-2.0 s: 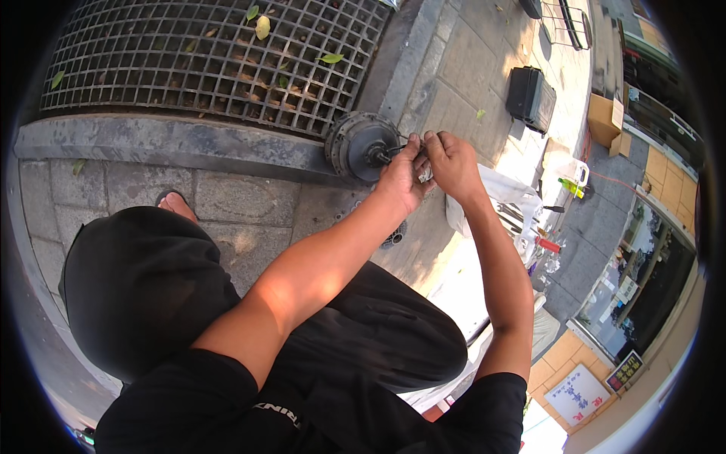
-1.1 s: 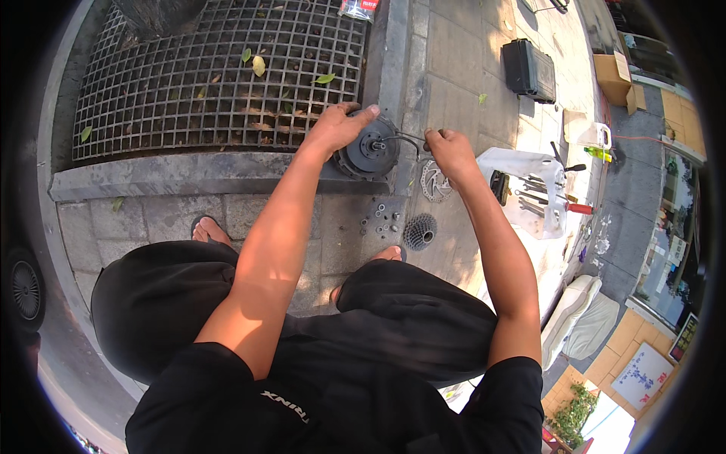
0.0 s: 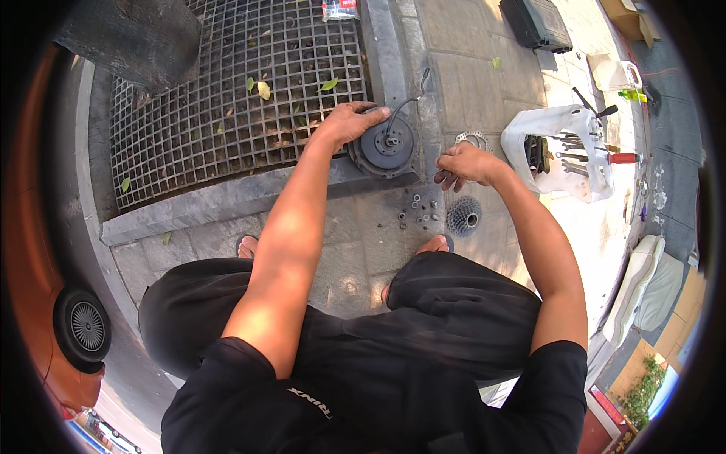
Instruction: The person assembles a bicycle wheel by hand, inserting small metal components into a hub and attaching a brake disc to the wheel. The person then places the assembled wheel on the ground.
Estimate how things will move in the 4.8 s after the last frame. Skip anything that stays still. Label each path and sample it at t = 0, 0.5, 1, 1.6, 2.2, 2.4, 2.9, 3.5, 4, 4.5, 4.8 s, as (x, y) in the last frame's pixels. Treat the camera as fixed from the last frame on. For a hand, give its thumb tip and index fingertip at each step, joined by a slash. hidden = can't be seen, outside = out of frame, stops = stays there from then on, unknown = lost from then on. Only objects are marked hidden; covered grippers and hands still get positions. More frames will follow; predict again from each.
thin metal hex key: hidden hidden hidden (434, 168) (406, 179) (405, 179) (391, 179) (402, 179) stops
left hand: (388, 110)/(370, 107) (353, 123)/(339, 129) (363, 151)/(353, 164) (427, 167)/(438, 172) (404, 178)/(412, 174) (401, 176)/(413, 177) (395, 178)/(405, 178) stops
right hand: (437, 160)/(438, 170) (405, 118)/(406, 131) (400, 102)/(409, 106) (456, 164)/(469, 174) (422, 180)/(442, 188) (419, 180)/(440, 188) (407, 193)/(413, 187) (418, 193)/(421, 187) (408, 185)/(423, 186) (420, 193)/(420, 191) (397, 193)/(424, 198)

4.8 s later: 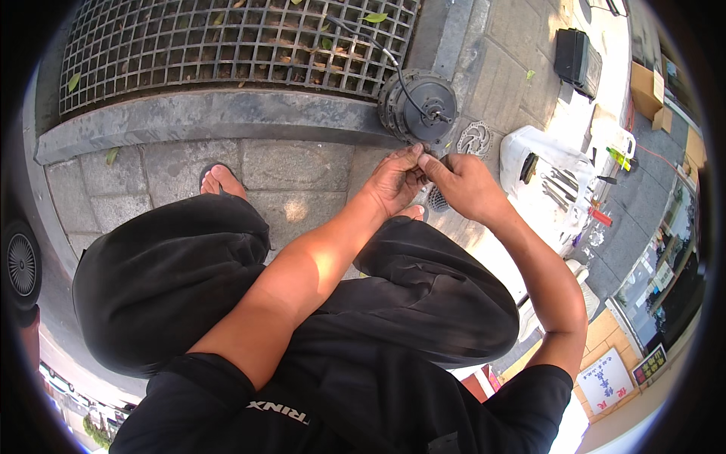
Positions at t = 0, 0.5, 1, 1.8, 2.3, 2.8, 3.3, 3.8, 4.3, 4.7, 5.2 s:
right hand: (421, 169)/(443, 182) (433, 170)/(438, 174) (443, 168)/(455, 182) (437, 180)/(456, 181) (440, 167)/(457, 161) (438, 167)/(459, 175) (435, 170)/(452, 169) (441, 172)/(461, 170) (436, 170)/(452, 179) (441, 156)/(450, 168) (434, 173)/(457, 181)

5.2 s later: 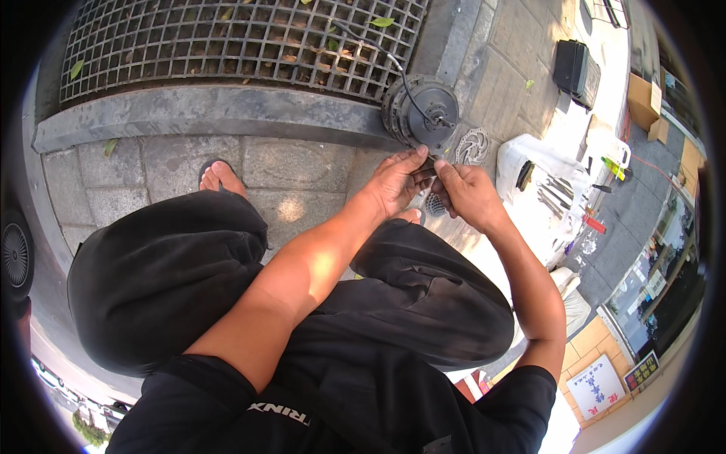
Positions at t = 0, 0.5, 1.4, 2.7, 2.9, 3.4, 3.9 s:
right hand: (433, 176)/(456, 184) (437, 177)/(461, 179) (443, 171)/(458, 186) (444, 170)/(458, 181) (437, 176)/(450, 183) (438, 170)/(451, 168) (440, 172)/(460, 180)

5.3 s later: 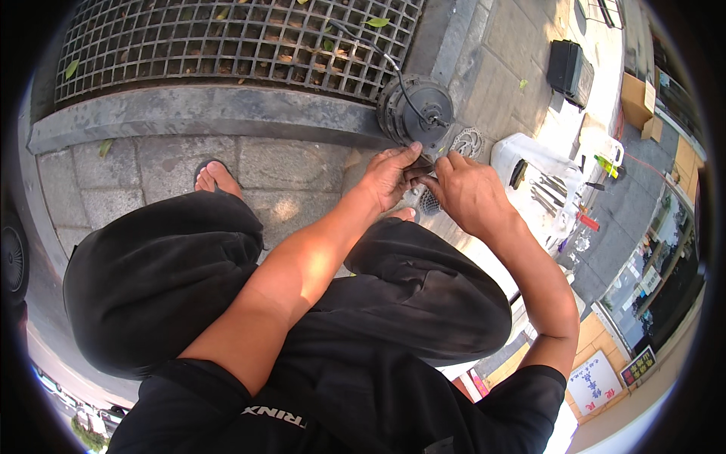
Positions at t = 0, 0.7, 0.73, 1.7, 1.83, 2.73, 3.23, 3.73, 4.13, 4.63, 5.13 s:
thin metal hex key: (427, 159) (429, 158) (428, 161) (430, 159) (425, 158) (431, 159) (428, 156) (424, 153) (426, 150) (454, 158) (450, 152)
left hand: (419, 144)/(424, 155) (419, 146)/(423, 156) (420, 147)/(423, 156) (422, 146)/(426, 158) (421, 146)/(425, 158) (420, 143)/(424, 153) (416, 139)/(423, 149) (414, 138)/(420, 150) (383, 102)/(378, 109) (382, 104)/(378, 113) (448, 158)/(448, 165)
right hand: (429, 184)/(445, 177) (432, 171)/(447, 182) (432, 171)/(445, 184) (435, 165)/(440, 182) (433, 173)/(447, 182) (449, 154)/(440, 175) (444, 169)/(455, 167) (431, 164)/(441, 180) (431, 159)/(438, 163) (472, 172)/(472, 168) (468, 169)/(467, 164)

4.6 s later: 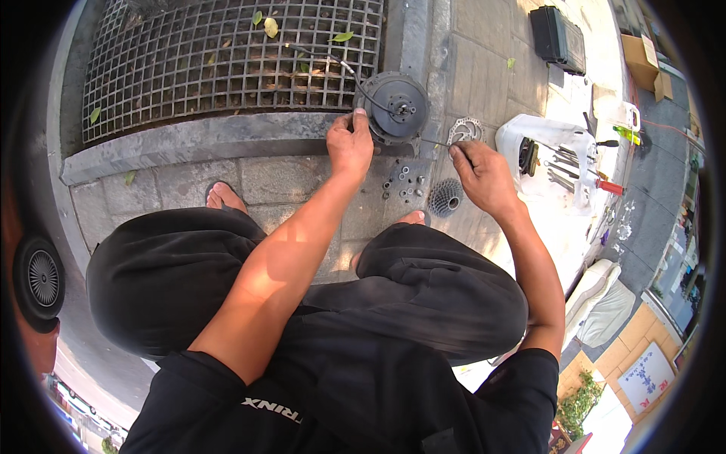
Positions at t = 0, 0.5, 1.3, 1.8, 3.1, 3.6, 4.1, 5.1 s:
left hand: (360, 110)/(362, 120) (433, 147)/(438, 155) (430, 136)/(436, 140) (432, 135)/(434, 145) (439, 135)/(442, 142) stops
right hand: (455, 153)/(457, 150) (454, 152)/(454, 148) (447, 152)/(458, 154) (453, 161)/(466, 160) (460, 138)/(471, 155) (447, 155)/(464, 148) (455, 146)/(466, 159) (458, 140)/(464, 154)

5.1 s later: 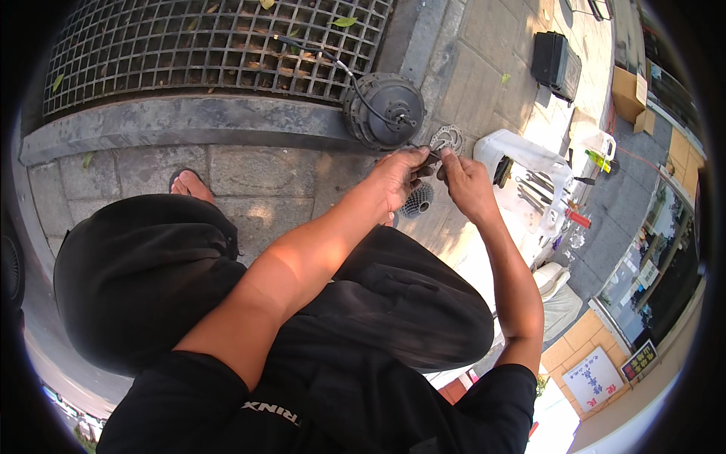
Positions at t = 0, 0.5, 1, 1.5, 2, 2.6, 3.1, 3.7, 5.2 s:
thin metal hex key: (433, 154) (431, 154) (434, 154) (430, 155) (431, 152) (432, 155) (433, 151) (430, 157) (413, 146)
left hand: (427, 146)/(429, 152) (427, 147)/(429, 153) (428, 145)/(430, 153) (426, 149)/(430, 156) (427, 146)/(431, 154) (428, 148)/(430, 156) (428, 145)/(430, 154) (429, 148)/(430, 157) (401, 120)/(391, 141)
right hand: (445, 153)/(449, 168) (438, 161)/(437, 178) (440, 157)/(455, 168) (434, 162)/(442, 176) (434, 156)/(447, 163) (433, 162)/(446, 175) (443, 146)/(442, 163) (439, 164)/(444, 184) (430, 151)/(436, 150)

